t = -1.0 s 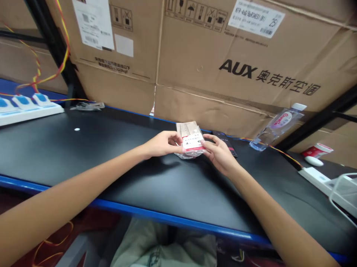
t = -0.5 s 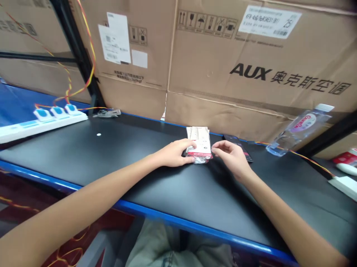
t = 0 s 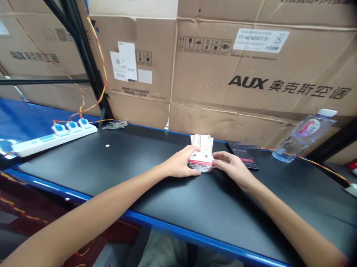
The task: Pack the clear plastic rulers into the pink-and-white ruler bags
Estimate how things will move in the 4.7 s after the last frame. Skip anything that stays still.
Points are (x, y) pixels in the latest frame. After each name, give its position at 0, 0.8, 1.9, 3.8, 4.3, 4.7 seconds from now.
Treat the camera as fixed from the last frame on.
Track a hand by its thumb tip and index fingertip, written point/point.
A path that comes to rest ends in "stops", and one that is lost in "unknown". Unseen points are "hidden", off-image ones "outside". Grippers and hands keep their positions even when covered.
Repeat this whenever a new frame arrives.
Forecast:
right hand: (212, 161)/(212, 156) (212, 161)/(212, 156) (210, 163)/(210, 156) (215, 175)/(207, 174) (218, 160)/(215, 164) (216, 158)/(214, 165)

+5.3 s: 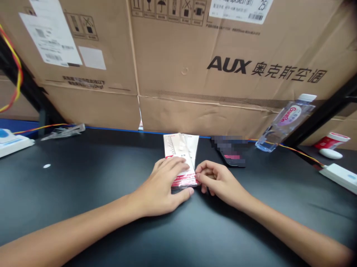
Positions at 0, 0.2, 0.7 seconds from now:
left hand: (190, 191)/(193, 172) (189, 191)/(190, 167) (177, 166)/(166, 148)
right hand: (196, 175)/(197, 175) (194, 182)/(195, 172) (194, 185)/(197, 184)

